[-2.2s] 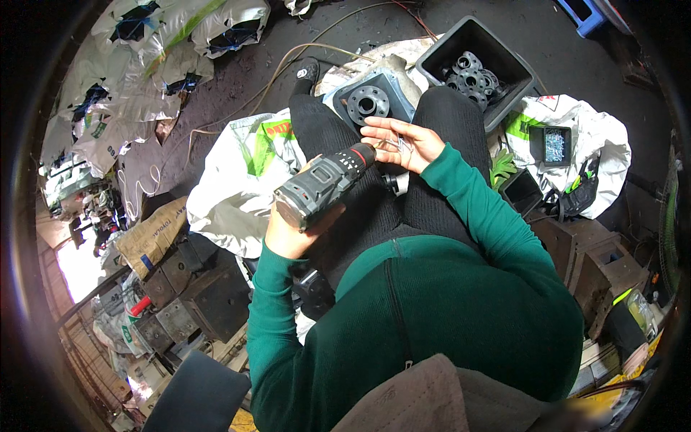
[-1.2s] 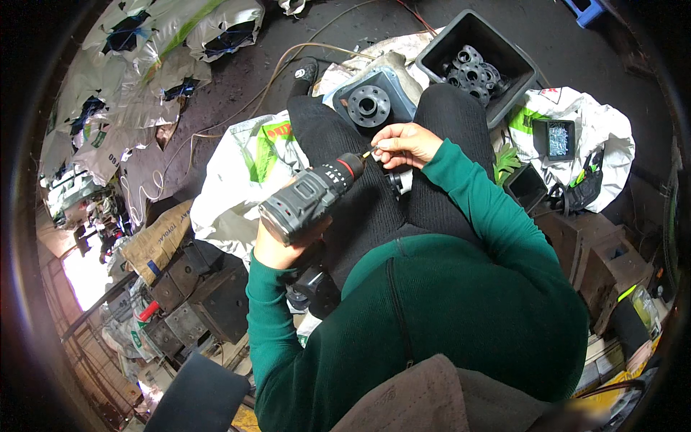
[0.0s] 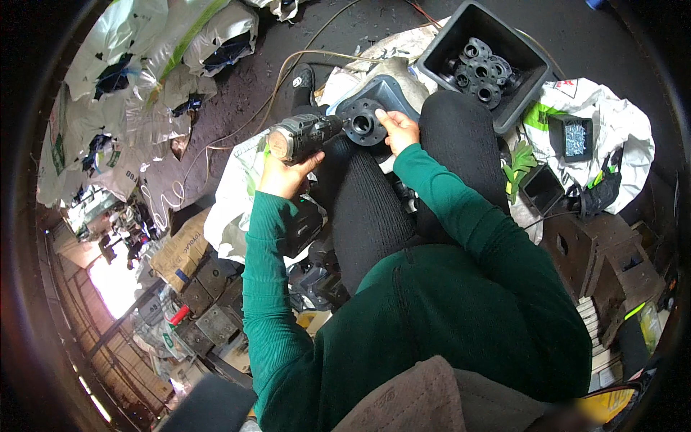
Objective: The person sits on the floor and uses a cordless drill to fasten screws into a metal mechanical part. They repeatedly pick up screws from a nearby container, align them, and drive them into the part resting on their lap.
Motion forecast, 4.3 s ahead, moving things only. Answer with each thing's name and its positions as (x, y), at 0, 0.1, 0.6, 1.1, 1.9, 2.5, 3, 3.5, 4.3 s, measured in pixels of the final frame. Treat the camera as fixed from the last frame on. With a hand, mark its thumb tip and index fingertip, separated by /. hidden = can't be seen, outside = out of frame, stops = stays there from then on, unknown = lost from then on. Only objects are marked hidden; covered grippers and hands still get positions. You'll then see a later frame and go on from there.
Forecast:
grey cordless drill: (302, 136) (305, 135) (296, 134) (308, 131) (311, 141) (330, 208) (314, 212) (305, 219) (293, 182)
handful of small silver screws: hidden hidden hidden hidden hidden (397, 164) (398, 170) (403, 181) hidden
left hand: (321, 161)/(306, 143) (321, 158)/(308, 142) (316, 154)/(305, 142) (322, 158)/(315, 143) (329, 163)/(316, 146) (350, 234)/(337, 208) (334, 239)/(319, 213) (326, 244)/(315, 222) (314, 212)/(298, 184)
right hand: (377, 111)/(378, 117) (376, 112)/(376, 117) (371, 112)/(371, 117) (377, 117)/(381, 119) (382, 113)/(389, 115) (399, 136)/(374, 144) (386, 156)/(373, 155) (385, 166)/(374, 168) (400, 111)/(394, 112)

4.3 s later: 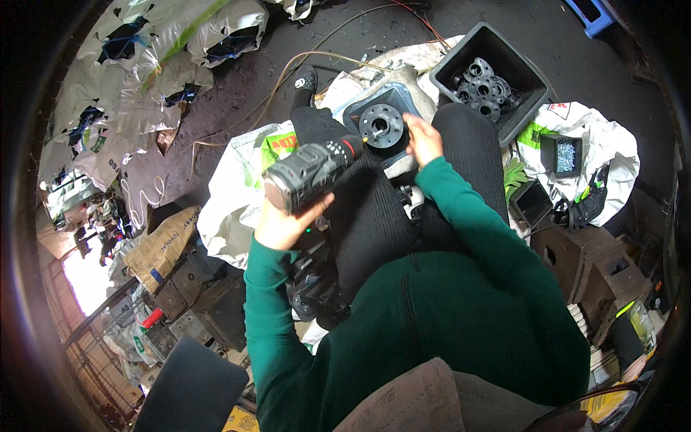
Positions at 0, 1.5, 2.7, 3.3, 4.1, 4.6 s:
grey cordless drill: (308, 173) (347, 115) (349, 200) (346, 207) (336, 163) (339, 159)
handful of small silver screws: hidden hidden (411, 150) (398, 160) hidden hidden
left hand: (326, 207)/(313, 175) (356, 140)/(349, 118) (366, 224)/(357, 199) (357, 228)/(348, 195) (342, 187)/(335, 166) (344, 182)/(338, 166)
right hand: (410, 118)/(403, 118) (386, 101)/(382, 110) (409, 139)/(399, 117) (399, 145)/(391, 131) (392, 135)/(387, 144) (392, 134)/(385, 143)

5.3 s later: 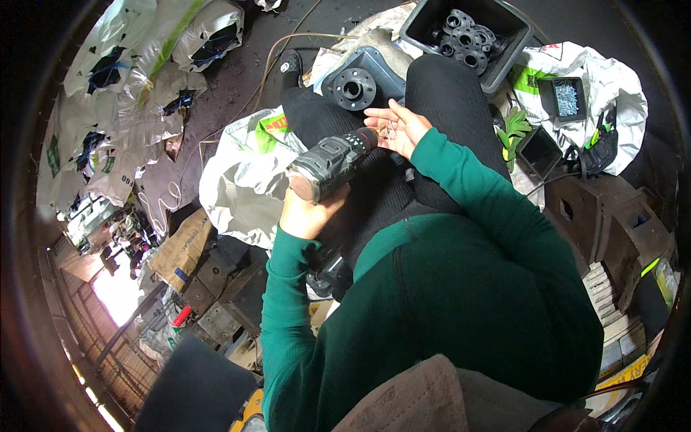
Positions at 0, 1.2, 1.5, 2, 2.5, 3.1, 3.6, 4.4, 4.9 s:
grey cordless drill: (329, 165) (301, 178) (310, 134) (316, 114) (326, 113) (334, 111) (345, 159) (335, 249) (326, 238)
black horn-shaped part with round flange: (355, 86) (355, 86) (355, 86) (355, 89) (352, 91) (354, 94) (356, 84) (306, 253) (308, 247)
left hand: (344, 194)/(335, 170) (316, 205)/(310, 180) (326, 163)/(323, 143) (333, 134)/(325, 115) (336, 131)/(329, 115) (336, 132)/(330, 115) (346, 187)/(345, 146) (380, 235)/(376, 225) (371, 221)/(362, 203)
right hand: (391, 102)/(367, 114) (368, 122)/(361, 130) (379, 101)/(374, 107) (366, 103)/(367, 106) (364, 105)/(365, 109) (360, 112)/(360, 117) (357, 103)/(365, 110) (305, 253)/(305, 239) (284, 188)/(287, 186)

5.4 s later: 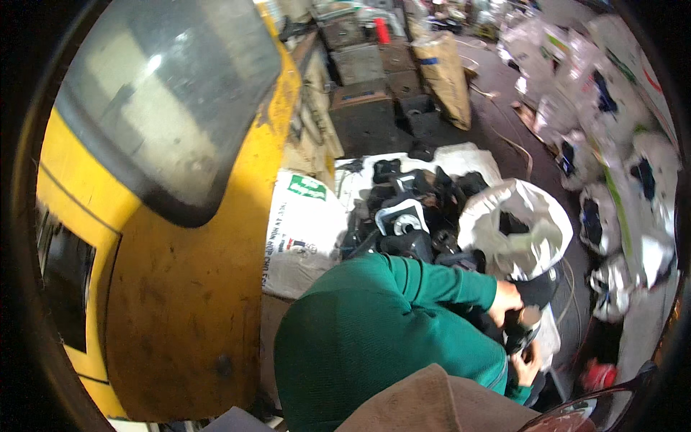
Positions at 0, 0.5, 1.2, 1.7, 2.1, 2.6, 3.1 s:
grey cordless drill: (521, 327) (523, 402) outside (530, 413) (520, 405) (520, 405) hidden
left hand: (495, 326)/(510, 315) (506, 385)/(538, 387) (507, 292)/(522, 285) (508, 291)/(520, 288) (507, 286)/(517, 282) (551, 234)/(588, 169) unknown
right hand: (510, 356)/(529, 339) (497, 409)/(531, 396) outside (528, 418)/(516, 426) (514, 423)/(504, 430) unknown

